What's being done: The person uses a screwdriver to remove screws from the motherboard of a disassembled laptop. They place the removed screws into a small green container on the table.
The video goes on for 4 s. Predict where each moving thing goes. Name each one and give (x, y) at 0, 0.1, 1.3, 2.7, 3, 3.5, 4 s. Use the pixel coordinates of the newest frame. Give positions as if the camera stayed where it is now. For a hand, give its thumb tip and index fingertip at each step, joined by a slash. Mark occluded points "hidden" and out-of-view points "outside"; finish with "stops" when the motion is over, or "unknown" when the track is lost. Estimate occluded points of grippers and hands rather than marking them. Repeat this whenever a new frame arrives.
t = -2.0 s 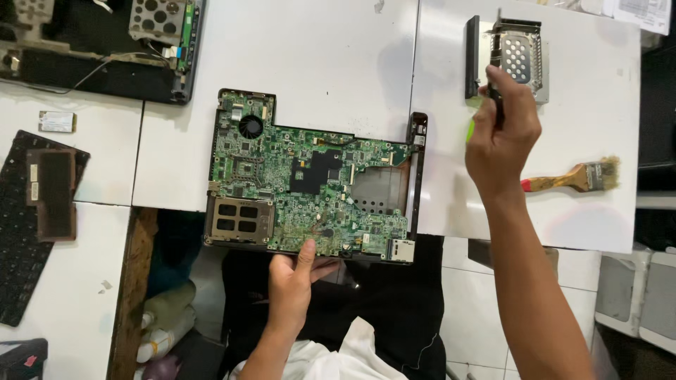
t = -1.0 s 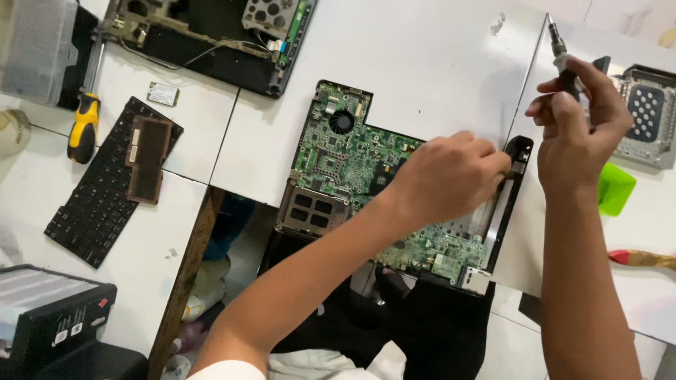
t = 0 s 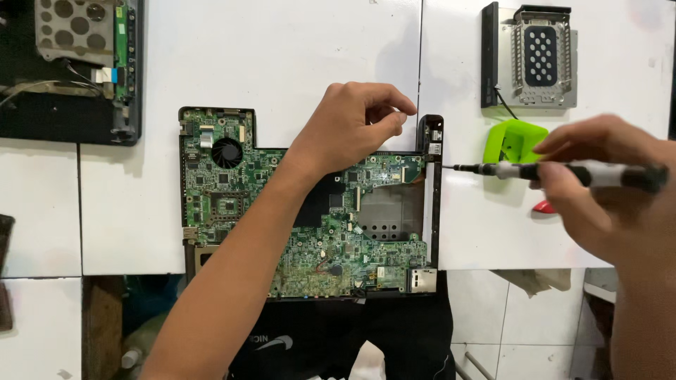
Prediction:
black and grey precision screwdriver: (549, 173) (534, 167) (491, 163) (460, 159) (473, 154) (440, 152) (448, 150)
left hand: (394, 118)/(410, 122) (395, 119)/(411, 122) (390, 153)/(397, 164) (384, 139)/(403, 156) (383, 139)/(401, 154) (388, 140)/(384, 163) (386, 145)/(397, 163)
right hand: (548, 163)/(540, 149) (508, 161)/(534, 159) (491, 167)/(494, 155) (469, 157)/(516, 186) (472, 162)/(522, 177) (457, 152)/(471, 160) (469, 155)/(463, 143)

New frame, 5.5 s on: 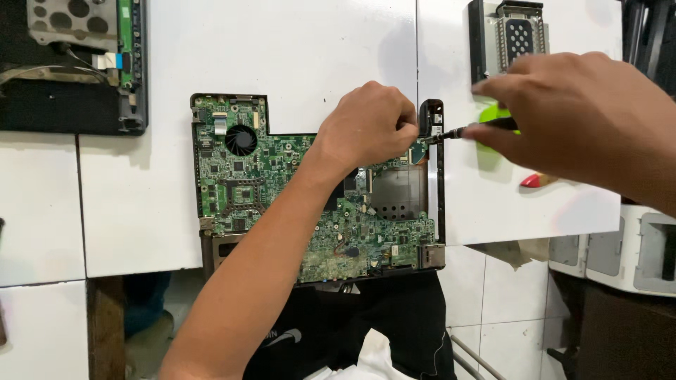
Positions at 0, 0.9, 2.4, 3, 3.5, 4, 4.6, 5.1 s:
left hand: (402, 125)/(407, 143) (401, 131)/(406, 146) (407, 118)/(415, 130) (406, 125)/(415, 133) (406, 123)/(415, 131) (404, 123)/(412, 133) (404, 129)/(417, 137) (407, 125)/(422, 135)
right hand: (468, 134)/(482, 87) (465, 138)/(487, 118) (496, 152)/(477, 116) (456, 147)/(475, 123) (465, 132)/(466, 113) (456, 138)/(474, 113) (474, 135)/(468, 124) (475, 130)/(506, 143)

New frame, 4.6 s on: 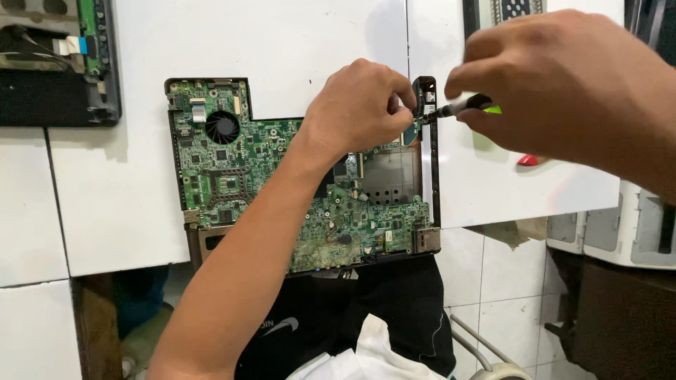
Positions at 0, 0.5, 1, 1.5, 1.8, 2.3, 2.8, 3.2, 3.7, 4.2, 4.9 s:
black and grey precision screwdriver: (465, 104) (457, 111) (468, 112) (460, 117) (485, 94) (493, 103) (497, 120) (489, 122) (484, 122) (478, 118) (445, 115)
left hand: (394, 110)/(408, 117) (398, 105)/(414, 116) (396, 108)/(412, 116) (402, 117)/(414, 123) (407, 126)/(412, 127) (417, 118)/(411, 120) (416, 132)/(412, 120) (398, 117)/(410, 121) (400, 117)/(404, 125) (398, 114)/(402, 126) (402, 119)/(410, 123)
right hand: (467, 113)/(461, 101) (468, 108)/(500, 120) (460, 133)/(470, 87) (518, 155)/(487, 120) (497, 91)/(502, 87) (505, 114)/(512, 100) (503, 135)/(515, 115) (497, 131)/(495, 112) (492, 123)/(491, 113) (482, 128)/(473, 111) (480, 100)/(484, 122)

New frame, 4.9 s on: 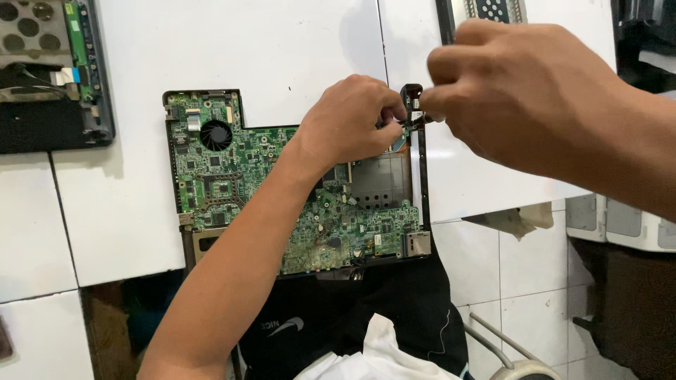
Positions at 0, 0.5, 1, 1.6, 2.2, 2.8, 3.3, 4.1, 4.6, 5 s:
black and grey precision screwdriver: (425, 119) (432, 116) (431, 123) (493, 115) (451, 134) (433, 94) (431, 96) (426, 98) (443, 139) (454, 149)
left hand: (387, 123)/(397, 127) (393, 115)/(402, 128) (393, 127)/(401, 131) (407, 130)/(397, 125) (403, 136)/(407, 124) (404, 130)/(410, 126) (408, 130)/(404, 124) (384, 47)/(378, 47) (386, 156)/(373, 121) (384, 160)/(367, 123)
right hand: (457, 103)/(463, 125) (439, 114)/(466, 118) (479, 138)/(447, 131) (501, 129)/(505, 121) (465, 146)/(462, 137) (453, 107)/(444, 103) (450, 109)/(443, 105) (445, 112)/(439, 112) (443, 139)/(452, 130) (455, 156)/(458, 142)

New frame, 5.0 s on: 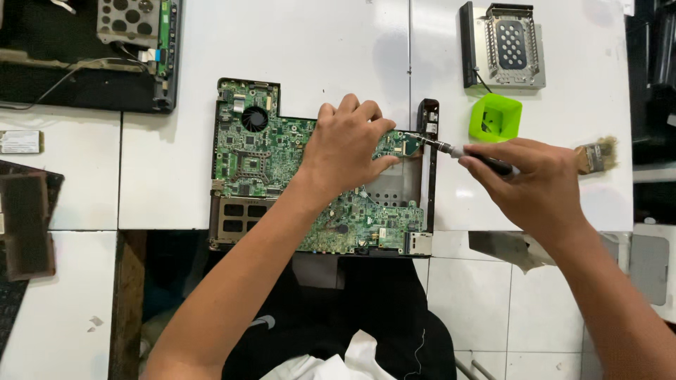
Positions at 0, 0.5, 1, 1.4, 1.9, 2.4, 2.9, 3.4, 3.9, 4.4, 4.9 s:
black and grey precision screwdriver: (463, 154) (458, 154) (454, 154) (453, 149) (447, 135) (440, 118) (413, 136) (423, 126) (429, 132) (441, 113) (442, 117)
left hand: (399, 162)/(388, 128) (399, 163)/(384, 130) (399, 163)/(383, 131) (398, 163)/(381, 132) (399, 169)/(385, 133) (376, 110)/(375, 123) (376, 115)/(378, 122) (381, 115)/(385, 123) (385, 115)/(389, 121) (382, 113)/(381, 122) (383, 112)/(384, 119)
right hand: (463, 161)/(467, 148) (456, 161)/(462, 150) (451, 159)/(456, 146) (453, 153)/(459, 142) (448, 133)/(475, 138) (463, 115)/(467, 118) (443, 122)/(444, 131) (443, 107)/(441, 113) (428, 129)/(491, 150) (442, 98)/(466, 100) (439, 108)/(456, 52)

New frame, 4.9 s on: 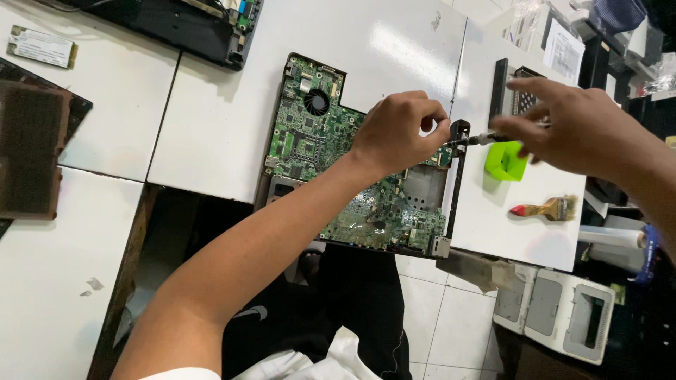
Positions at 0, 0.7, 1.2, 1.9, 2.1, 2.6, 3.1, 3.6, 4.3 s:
black and grey precision screwdriver: (490, 137) (492, 142) (492, 138) (490, 140) (490, 142) (476, 168) (476, 173) (492, 188) (493, 171)
left hand: (447, 123)/(441, 128) (445, 123)/(442, 128) (447, 124)/(443, 133) (447, 123)/(441, 131) (445, 124)/(440, 131) (436, 146)/(434, 145) (434, 141)/(428, 147) (435, 141)/(434, 136) (429, 155)/(430, 148)
right hand: (496, 129)/(510, 86) (494, 148)/(497, 139) (499, 148)/(494, 134) (494, 154)/(490, 125) (495, 142)/(493, 130) (469, 177)/(483, 165) (475, 179)/(474, 172) (494, 200)/(496, 183) (502, 166)/(504, 159)

